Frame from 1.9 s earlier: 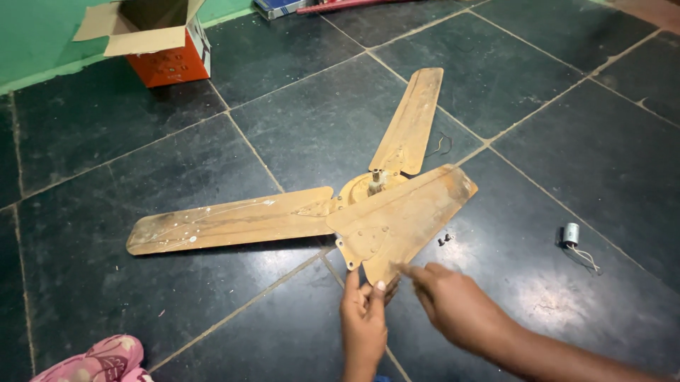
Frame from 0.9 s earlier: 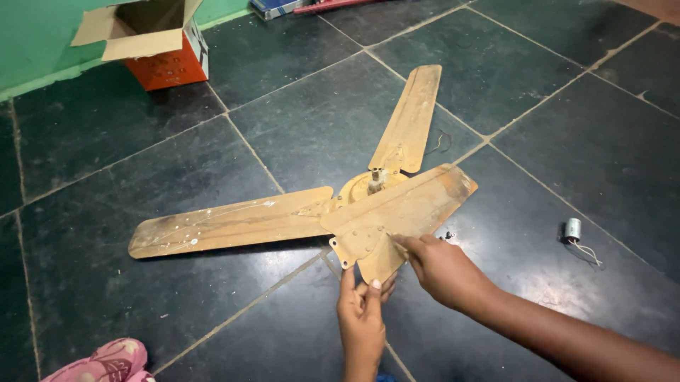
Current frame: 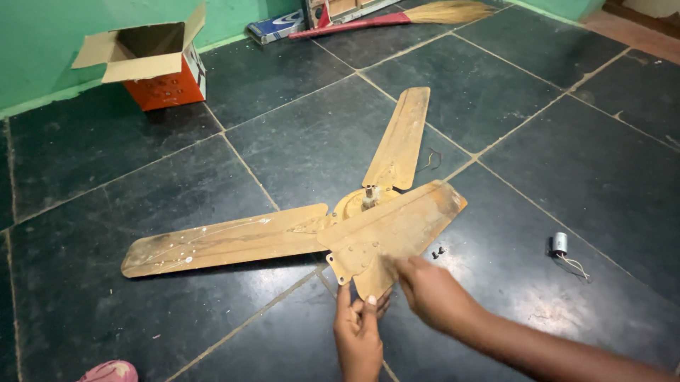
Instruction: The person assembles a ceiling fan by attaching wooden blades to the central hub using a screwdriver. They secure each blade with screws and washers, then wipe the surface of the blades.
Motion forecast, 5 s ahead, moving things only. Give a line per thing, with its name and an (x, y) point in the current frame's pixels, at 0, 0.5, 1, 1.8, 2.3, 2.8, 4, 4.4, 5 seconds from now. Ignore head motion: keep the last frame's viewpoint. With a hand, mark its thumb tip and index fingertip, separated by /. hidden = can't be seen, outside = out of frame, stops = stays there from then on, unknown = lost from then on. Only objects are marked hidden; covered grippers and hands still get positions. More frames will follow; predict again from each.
small yellow screwdriver: (395, 266) (417, 243) (406, 258) (401, 249) (396, 252) (398, 252) (372, 261) (362, 270) (353, 275)
left hand: (369, 299)/(351, 273) (363, 297)/(351, 271) (355, 296)/(339, 272) (354, 296)/(341, 273) (353, 298)/(340, 274) (353, 297)/(342, 273) (359, 297)/(344, 272) stops
right hand: (400, 275)/(386, 253) (418, 254)/(406, 234) (412, 269)/(396, 248) (407, 258)/(393, 242) (416, 262)/(395, 247) (405, 266)/(394, 246) (390, 287)/(371, 252) (382, 300)/(361, 262) (371, 289)/(357, 259)

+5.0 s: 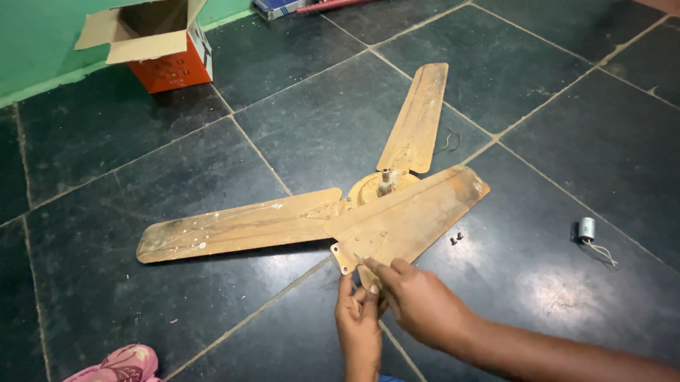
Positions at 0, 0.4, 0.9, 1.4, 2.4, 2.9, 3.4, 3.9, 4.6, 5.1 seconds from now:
detached tan fan blade: (409, 218) (408, 218) (410, 217) (413, 218) (414, 219) (422, 213) (414, 210) (413, 217) (438, 212) (468, 207)
small yellow screwdriver: (367, 265) (378, 260) (385, 255) (391, 250) (471, 213) (430, 214) (378, 214) (492, 186) (512, 224) (532, 252)
left hand: (373, 288)/(357, 263) (373, 288)/(355, 264) (370, 290)/(348, 265) (365, 286)/(346, 263) (368, 289)/(349, 266) (381, 289)/(360, 266) (375, 287)/(353, 265) (376, 288)/(356, 263) (379, 286)/(366, 264) (419, 270)/(404, 254)
right hand: (386, 280)/(370, 249) (392, 283)/(374, 250) (395, 287)/(380, 254) (413, 284)/(392, 250) (480, 221)/(467, 208) (415, 216)/(407, 196) (393, 233)/(380, 210) (491, 195)/(492, 177) (515, 228)/(511, 222) (535, 260)/(543, 257)

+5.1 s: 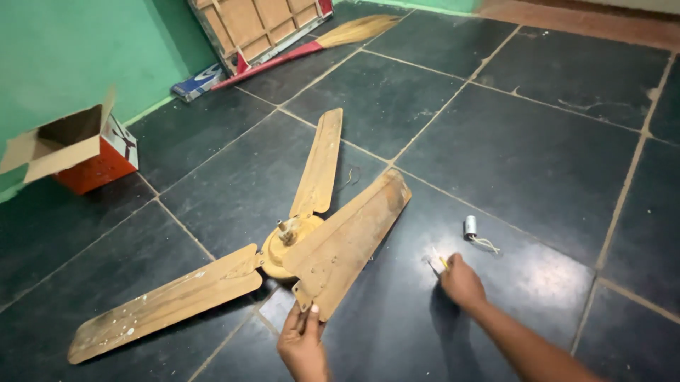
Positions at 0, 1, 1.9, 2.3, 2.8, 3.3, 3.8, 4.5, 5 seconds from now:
detached tan fan blade: (352, 239) (409, 225) (423, 206) (399, 218) (397, 219) (364, 228) (375, 224) (385, 222) (388, 224)
small yellow screwdriver: (442, 262) (440, 271) (466, 216) (446, 219) (426, 230) (452, 231) (419, 233) (415, 220) (418, 214)
left hand: (314, 307)/(304, 295) (387, 292)/(376, 284) (390, 263)/(387, 251) (363, 239)/(329, 226) (345, 251)/(328, 238) (297, 263)/(275, 263) (314, 263)/(283, 253) (369, 266)/(341, 211) (370, 268)/(342, 212)
right hand: (446, 269)/(453, 264) (449, 284)/(449, 279) (458, 215)/(450, 224) (431, 218)/(430, 221) (420, 231)/(417, 241) (443, 238)/(443, 236) (424, 249)/(419, 230) (416, 227)/(414, 220) (422, 226)/(420, 210)

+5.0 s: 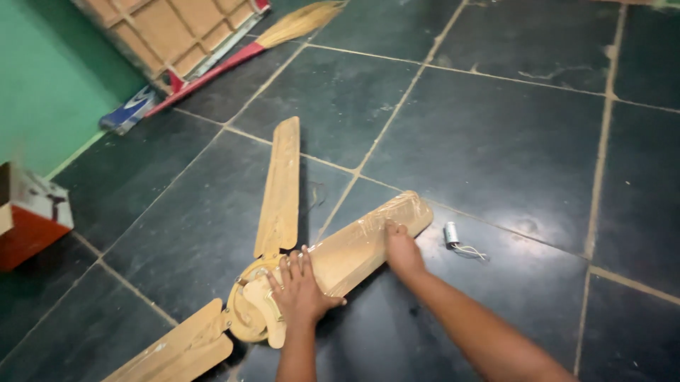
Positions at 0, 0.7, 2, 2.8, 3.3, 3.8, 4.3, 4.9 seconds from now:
small yellow screwdriver: (389, 227) (358, 244) (386, 217) (356, 236) (371, 224) (357, 233) (341, 250) (370, 234)
right hand: (395, 239)/(391, 221) (374, 268)/(363, 244) (389, 228)/(385, 212) (360, 247)/(353, 228) (374, 233)/(372, 225) (363, 245)/(357, 228) (348, 260)/(335, 242) (381, 247)/(373, 236)

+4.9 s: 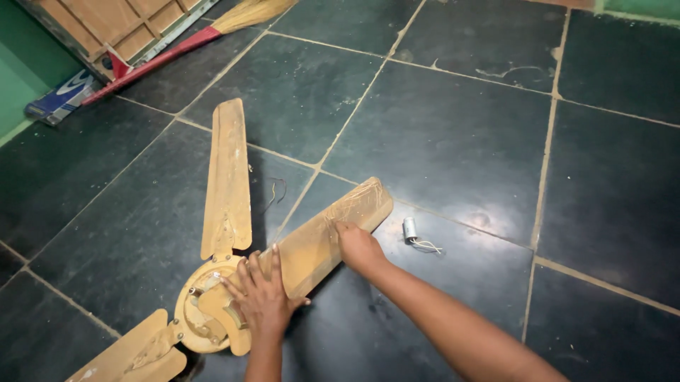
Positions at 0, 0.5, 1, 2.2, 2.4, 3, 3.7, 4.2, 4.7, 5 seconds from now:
detached tan fan blade: (316, 246) (325, 240) (338, 278) (339, 268) stops
small yellow screwdriver: (336, 225) (355, 217) (358, 242) (303, 309) (325, 278) (368, 231) (315, 308) (334, 263) (332, 261) (289, 320)
left hand: (304, 301)/(272, 246) (288, 274)/(299, 256) (304, 313)/(302, 293) (276, 311)/(280, 314) (277, 313)/(279, 314) (287, 314)/(277, 311) (275, 315)/(272, 316) (288, 319)/(277, 311) (289, 320)/(280, 314) (279, 313)/(277, 319)
right hand: (347, 238)/(339, 227) (360, 236)/(357, 214) (365, 266)/(360, 240) (332, 335)/(305, 303) (357, 307)/(328, 275) (386, 261)/(372, 226) (334, 332)/(320, 302) (345, 287)/(335, 259) (358, 287)/(333, 257) (323, 341)/(298, 308)

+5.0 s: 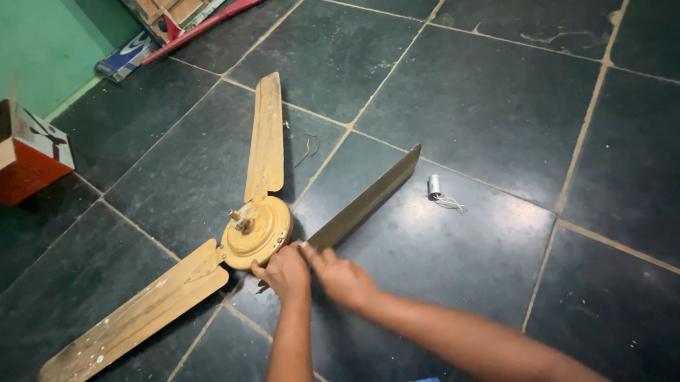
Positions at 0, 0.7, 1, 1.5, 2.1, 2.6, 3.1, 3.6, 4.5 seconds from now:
small yellow screwdriver: (305, 247) (367, 188) (329, 219) (325, 221) (286, 253) (389, 171) (385, 174) (411, 146) (384, 163)
left hand: (297, 246)/(295, 251) (304, 260)/(287, 239) (286, 268)/(279, 257) (283, 269)/(280, 258) (279, 261)/(278, 254) (285, 269)/(277, 255) (336, 225)/(330, 215) (331, 220)/(335, 214) (326, 221)/(327, 207)
right hand: (332, 267)/(313, 239) (382, 217)/(370, 186) (347, 244)/(332, 213) (345, 242)/(326, 214) (314, 279)/(289, 252) (401, 197)/(393, 167) (395, 203)/(386, 171) (420, 169)/(415, 141) (402, 189)/(387, 161)

